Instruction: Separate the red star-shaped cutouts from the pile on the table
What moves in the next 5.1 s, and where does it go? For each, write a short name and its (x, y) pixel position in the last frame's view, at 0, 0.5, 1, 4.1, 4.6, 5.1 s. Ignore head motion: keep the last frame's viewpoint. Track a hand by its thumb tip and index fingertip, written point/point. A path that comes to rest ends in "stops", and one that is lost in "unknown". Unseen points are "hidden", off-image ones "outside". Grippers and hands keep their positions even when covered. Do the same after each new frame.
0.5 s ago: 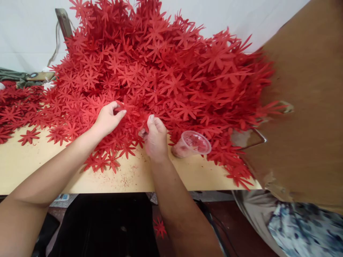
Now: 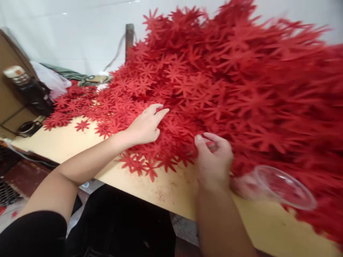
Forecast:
stack of red star-shaped cutouts: (83, 126) (85, 128) (88, 125) hidden hidden (171, 115)
left hand: (152, 128)/(166, 110) (96, 117)/(91, 111) (92, 109)/(96, 107) (191, 111)/(203, 99) (183, 104)/(185, 95) (170, 93)/(194, 99)
right hand: (195, 135)/(201, 134) (194, 135)/(199, 135) (188, 136)/(193, 139) unknown

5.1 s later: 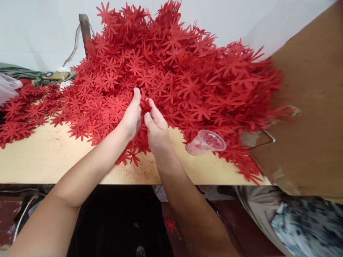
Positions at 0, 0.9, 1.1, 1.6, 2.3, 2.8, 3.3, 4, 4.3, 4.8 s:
stack of red star-shaped cutouts: (145, 106) (138, 104) (136, 105) (141, 106) (139, 108) (139, 108) (146, 104) (141, 106) (154, 102) (148, 100)
red star-shaped cutout: hidden hidden hidden hidden hidden (130, 97) (131, 105) hidden hidden hidden
left hand: (139, 87)/(156, 91) (133, 111)/(133, 113) (133, 111)/(132, 113) (145, 110)/(137, 109) (137, 106)/(135, 104) (132, 93)/(129, 102) (136, 102)/(131, 108) (140, 112)/(135, 115) (136, 109)/(134, 109) (149, 109)/(145, 102)
right hand: (145, 113)/(146, 100) (130, 108)/(133, 99) (132, 106)/(134, 107) (138, 105)/(142, 115) (137, 107)/(136, 112) (136, 109)/(137, 112) (145, 100)/(146, 110) (141, 104)/(138, 110) (152, 99)/(151, 107) (149, 98)/(153, 115)

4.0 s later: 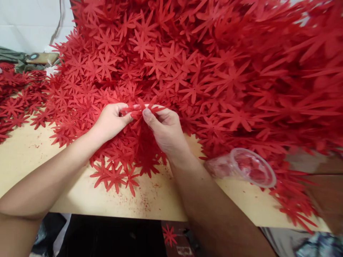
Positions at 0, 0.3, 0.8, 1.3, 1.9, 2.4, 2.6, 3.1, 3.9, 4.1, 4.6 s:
stack of red star-shaped cutouts: (144, 109) (163, 102) (155, 102) (148, 107) (158, 105) (143, 109) (150, 106) (151, 111) (186, 104) (174, 107) (164, 112)
red star-shaped cutout: hidden hidden hidden hidden hidden hidden hidden (134, 103) (169, 91) (150, 98) (140, 105)
left hand: (142, 116)/(135, 120) (137, 111)/(133, 112) (155, 118)/(151, 102) (141, 106)/(138, 111) (130, 100)/(136, 89) (144, 107)/(131, 118) (151, 110)/(138, 115) (141, 106)/(123, 117) (130, 106)/(121, 109) (134, 106)/(125, 107) (130, 101)/(129, 92)
right hand: (142, 110)/(138, 114) (161, 98)/(159, 108) (156, 99)/(160, 123) (148, 103)/(147, 110) (160, 97)/(152, 115) (137, 113)/(139, 119) (145, 108)/(145, 109) (139, 113)/(143, 109) (167, 96)/(167, 101) (155, 103)/(156, 102) (145, 108)/(148, 108)

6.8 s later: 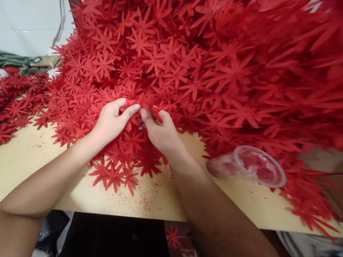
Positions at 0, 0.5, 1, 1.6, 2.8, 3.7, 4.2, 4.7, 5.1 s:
stack of red star-shaped cutouts: (150, 108) (186, 96) (165, 102) (167, 100) (148, 101) (173, 96) (164, 93) (179, 93) (150, 105)
red star-shaped cutout: hidden (165, 93) (143, 104) (147, 103) hidden hidden hidden hidden hidden
red star-shaped cutout: hidden hidden (117, 98) (127, 95) hidden hidden hidden hidden hidden
red star-shaped cutout: hidden hidden hidden hidden hidden (137, 98) (136, 101) (129, 98) hidden
left hand: (143, 104)/(134, 114) (128, 99)/(122, 108) (119, 88)/(118, 95) (128, 95)/(119, 101) (149, 103)/(135, 111) (139, 97)/(132, 100) (148, 96)/(128, 108) (137, 84)/(122, 101) (159, 107)/(149, 112)
right hand: (138, 105)/(137, 115) (170, 86)/(168, 104) (147, 98)/(152, 113) (150, 95)/(149, 111) (152, 101)/(149, 104) (175, 87)/(171, 102) (161, 95)/(153, 104) (170, 88)/(173, 104) (145, 106)/(146, 116)

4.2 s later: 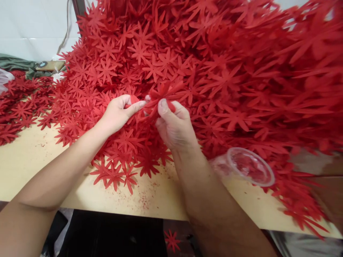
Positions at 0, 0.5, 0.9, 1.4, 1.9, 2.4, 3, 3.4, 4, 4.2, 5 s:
stack of red star-shaped cutouts: (162, 98) (177, 98) (149, 108) (150, 110) (146, 108) (140, 101) (145, 106) (148, 106) (137, 108) (135, 108) (142, 112)
left hand: (148, 100)/(130, 110) (138, 89)/(124, 104) (158, 111)/(148, 115) (130, 88)/(127, 96) (157, 113)/(150, 109) (141, 96)/(131, 105) (147, 108)/(142, 113) (150, 104)/(143, 115) (139, 110)/(140, 106) (137, 114)/(141, 106) (155, 113)/(151, 108)
right hand: (160, 100)/(152, 107) (168, 94)/(171, 108) (145, 109)/(146, 118) (148, 108)/(148, 116) (145, 110)/(145, 114) (160, 98)/(160, 111) (152, 105)/(148, 106) (155, 100)/(153, 108) (162, 99)/(165, 106) (158, 103)/(164, 105) (149, 106)/(149, 118)

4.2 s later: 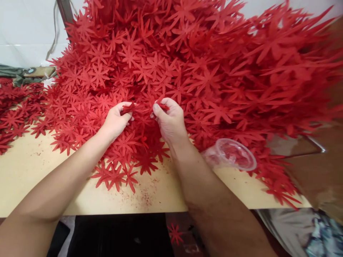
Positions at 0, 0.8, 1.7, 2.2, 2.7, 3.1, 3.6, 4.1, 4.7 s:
stack of red star-shaped cutouts: (130, 109) (138, 113) (136, 109) (142, 111) (168, 105) (143, 111) (166, 106) (153, 106) (149, 107)
left hand: (132, 115)/(136, 107) (150, 113)/(146, 108) (140, 112)/(140, 110) (143, 110)/(138, 118) (137, 109)/(136, 113) (142, 108)/(137, 116) (130, 95)/(129, 108) (137, 106)/(136, 96) (138, 103)/(135, 100)
right hand: (151, 103)/(157, 105) (144, 107)/(144, 118) (156, 103)/(152, 93) (146, 107)/(146, 110) (167, 92)/(169, 102) (143, 109)/(145, 110) (160, 94)/(168, 101) (149, 101)/(151, 107) (143, 107)/(147, 109)

